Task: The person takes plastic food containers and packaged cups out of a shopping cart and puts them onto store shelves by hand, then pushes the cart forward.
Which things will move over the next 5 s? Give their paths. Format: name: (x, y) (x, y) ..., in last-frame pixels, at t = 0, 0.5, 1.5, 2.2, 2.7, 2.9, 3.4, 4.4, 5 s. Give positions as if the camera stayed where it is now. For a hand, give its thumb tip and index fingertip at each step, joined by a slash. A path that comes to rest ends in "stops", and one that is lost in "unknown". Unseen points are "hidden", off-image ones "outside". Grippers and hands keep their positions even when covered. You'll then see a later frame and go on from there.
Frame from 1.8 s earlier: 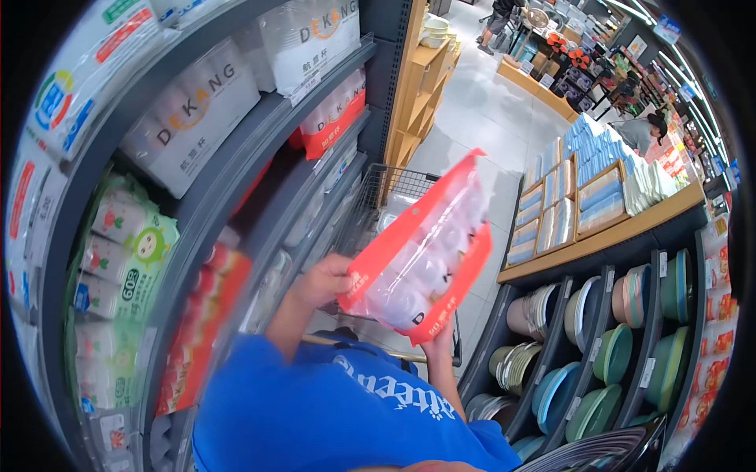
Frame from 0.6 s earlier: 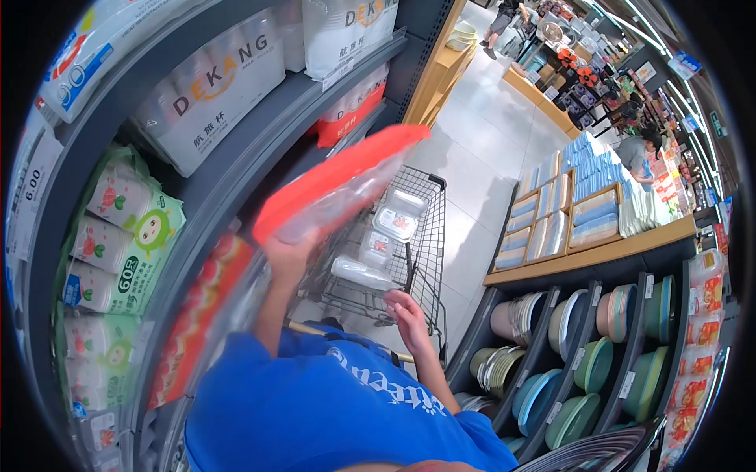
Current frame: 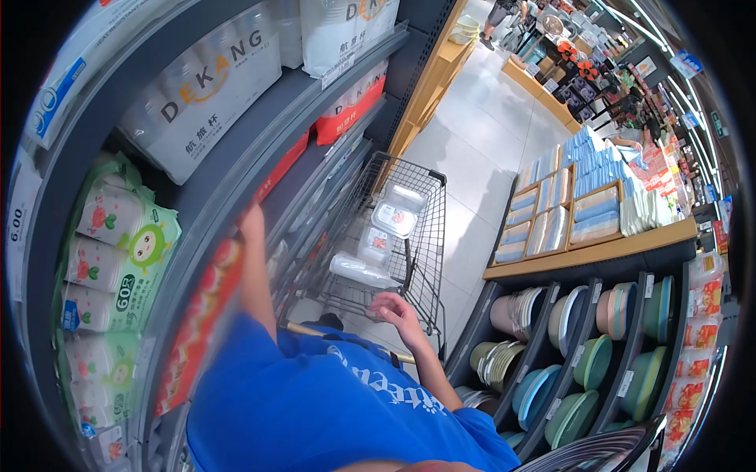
wire shopping cart: (380, 248) (380, 248) (380, 248) (380, 248) (380, 248) (380, 248) (386, 249) (378, 283) (360, 324)
left hand: (254, 191)/(245, 189) (251, 186)/(243, 184) outside/(332, 431) (244, 429)/(276, 407) outside unknown
right hand: (380, 309)/(377, 297) (373, 319)/(370, 305) (378, 331)/(386, 314) (422, 282)/(424, 267) outside outside (402, 357)/(413, 353) (372, 414)/(386, 406) (357, 448)/(376, 447)

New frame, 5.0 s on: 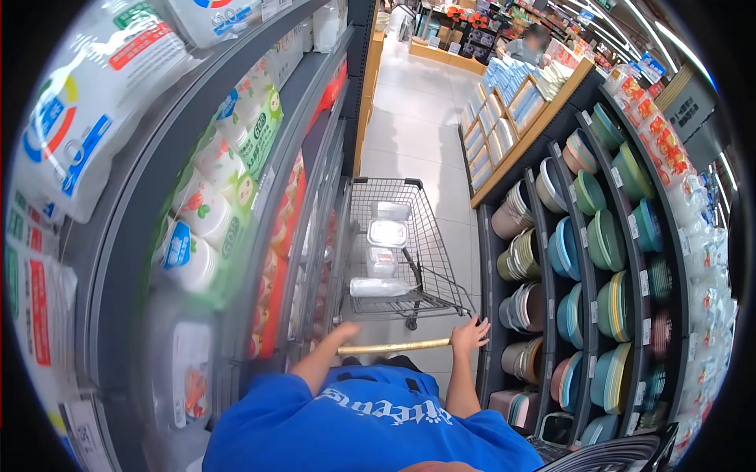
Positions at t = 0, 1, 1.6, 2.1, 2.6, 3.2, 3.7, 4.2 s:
wire shopping cart: (398, 257) (388, 312) (383, 330) (368, 349) (368, 354) (368, 344) (372, 327) (375, 305)
left hand: (364, 329)/(351, 327) (358, 397)/(333, 385) (354, 419)/(334, 409) (333, 440)/(315, 424) (339, 439)/(323, 424) (333, 427)/(322, 415) (351, 422)/(345, 418) (353, 394)/(339, 381)
right hand: (459, 328)/(474, 317) (461, 394)/(464, 390) (460, 414)/(464, 411) (426, 442)/(439, 441) (426, 452)/(438, 452) (432, 435)/(443, 435) (441, 408)/(452, 410) (449, 383)/(461, 383)

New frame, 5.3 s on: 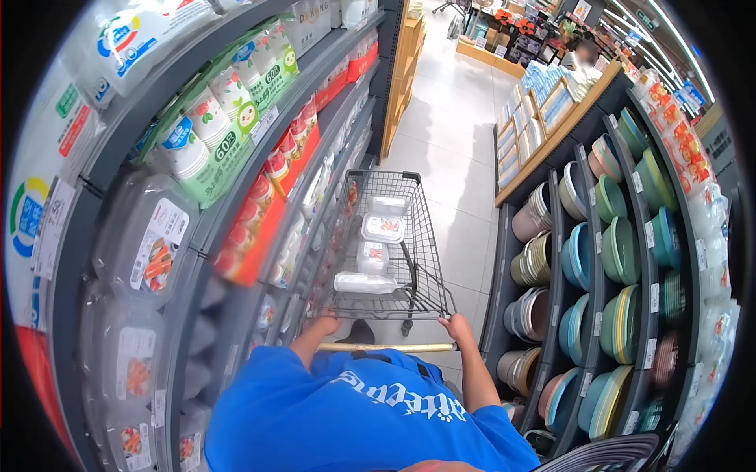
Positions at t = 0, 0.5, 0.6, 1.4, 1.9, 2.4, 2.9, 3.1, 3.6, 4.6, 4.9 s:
white DEKANG pack of plastic cups: (365, 283) (365, 283) (365, 283) (365, 283) (365, 283) (365, 283) (365, 283) (365, 283) (365, 283) (403, 184) (417, 144)
wire shopping cart: (385, 254) (382, 226) (383, 220) (394, 183) (405, 163) (408, 144) (413, 138) (414, 140) (415, 135) (420, 132) (422, 130)
left hand: (345, 321)/(335, 311) (337, 292)/(333, 281) (335, 288)/(331, 277) (359, 249)/(354, 246) (378, 227)/(370, 228) (385, 185)/(379, 202) (384, 180)/(382, 195) (381, 185)/(378, 198) (381, 149)/(381, 159) (388, 173)/(388, 178) (419, 128)/(416, 134)
right hand: (438, 319)/(451, 327) (433, 296)/(445, 305) (433, 290)/(444, 299) (450, 247)/(461, 257) (462, 220)/(472, 229) (458, 203)/(467, 213) (459, 189)/(469, 199) (459, 187)/(469, 196) (460, 188)/(469, 198) (474, 182)/(483, 191) (473, 181)/(483, 189)

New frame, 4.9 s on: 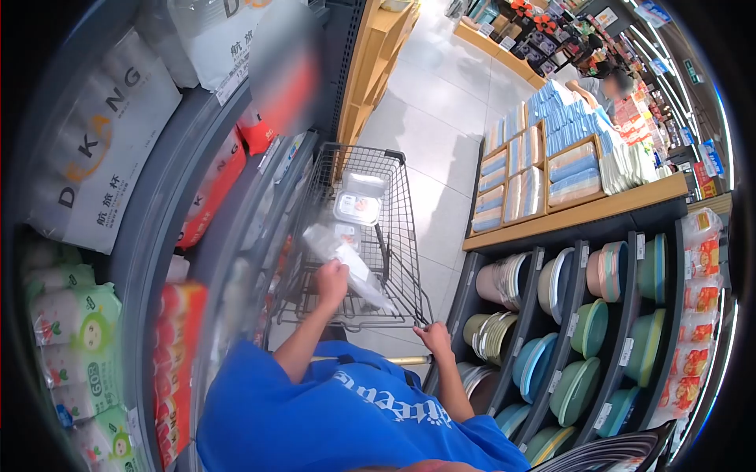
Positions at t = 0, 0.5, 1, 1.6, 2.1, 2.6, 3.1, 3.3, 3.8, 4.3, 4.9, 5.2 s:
white DEKANG pack of plastic cups: (347, 267) (384, 323) (399, 226) (318, 210) (123, 183) (109, 157) (114, 147) (116, 161) stops
wire shopping cart: (358, 242) (359, 252) (348, 274) (348, 274) (348, 274) (348, 274) (348, 274) (348, 274) (346, 262) (338, 273) (328, 282) (325, 293)
left hand: (345, 266)/(340, 272) (329, 353)/(319, 348) (367, 320)/(364, 293) (276, 280)/(253, 244) (118, 296)/(85, 288) (66, 234)/(31, 258) (92, 221)/(46, 249) (109, 269)/(56, 312) (326, 323)/(321, 323) (306, 332)/(302, 327) (289, 337)/(287, 322) (275, 345)/(274, 328)
right hand: (416, 328)/(428, 335) (423, 310)/(416, 277) (437, 288)/(412, 265) (329, 329)/(325, 317) (390, 316)/(386, 314) (378, 319)/(374, 318) (374, 326)/(373, 324) (377, 323)/(376, 322) (382, 317)/(379, 320) (377, 323)/(374, 325) (366, 341)/(380, 330) (363, 346)/(377, 339)

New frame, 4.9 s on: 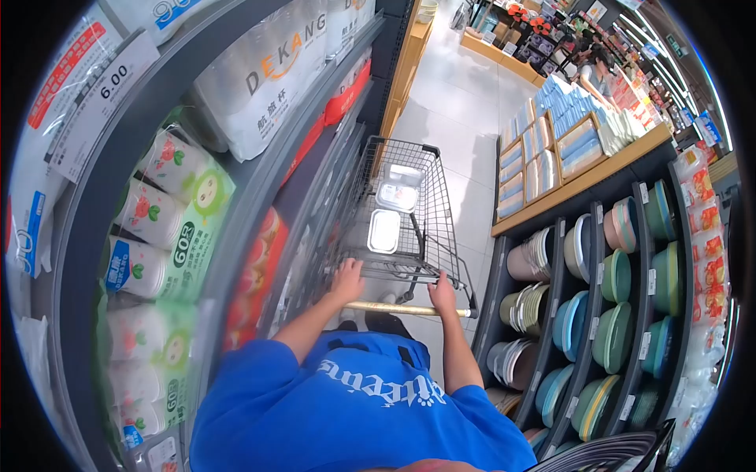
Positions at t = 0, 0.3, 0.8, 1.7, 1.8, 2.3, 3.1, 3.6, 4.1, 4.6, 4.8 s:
wire shopping cart: (399, 224) (397, 233) (410, 252) (414, 302) (413, 307) (394, 334) (346, 376) (342, 391) (345, 412) (352, 438) (355, 447)
left hand: (363, 279)/(360, 265) (347, 289)/(347, 274) (345, 299)/(349, 279) (366, 355)/(357, 336) (364, 355)/(357, 338) (341, 378)/(335, 358) (302, 409)/(303, 405) (301, 423)/(302, 418) (301, 439)/(300, 435) (312, 462)/(312, 458) (317, 467)/(314, 464)
right hand: (430, 284)/(441, 274) (428, 289)/(440, 281) (421, 315)/(434, 299) (426, 362)/(436, 348) (423, 367)/(435, 352) (408, 378)/(421, 370) (361, 416)/(364, 410) (354, 428)/(367, 422) (348, 448)/(353, 446) (361, 466)/(366, 460) outside/(367, 471)

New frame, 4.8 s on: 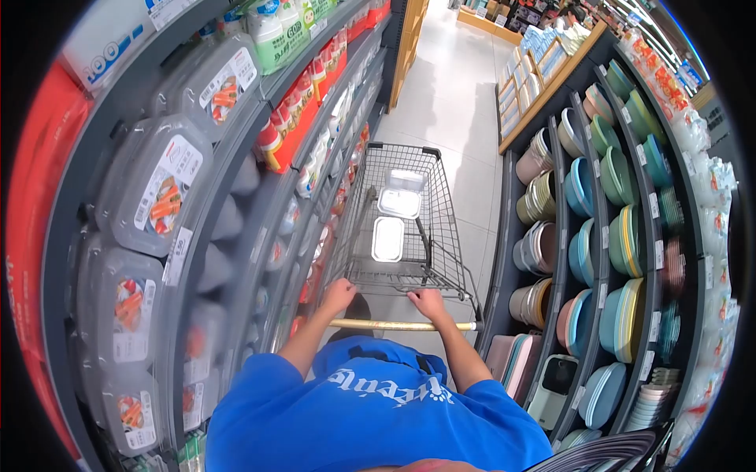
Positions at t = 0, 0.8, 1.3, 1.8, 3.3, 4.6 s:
wire shopping cart: (402, 230) (409, 264) (397, 286) (381, 310) (342, 331) (351, 293)
clear plastic food container pack with label: (387, 238) (387, 238) (387, 238) (387, 238) (387, 238) (342, 311)
left hand: (354, 289)/(350, 289) (357, 323)/(356, 317) (338, 337)/(338, 325) (321, 353)/(321, 342) (299, 391)/(299, 380) (304, 387)/(304, 372)
right hand: (408, 295)/(413, 296) (422, 324)/(424, 325) (401, 349)/(405, 350) (386, 367)/(389, 366) (346, 377)/(351, 376) (342, 311)/(355, 312)

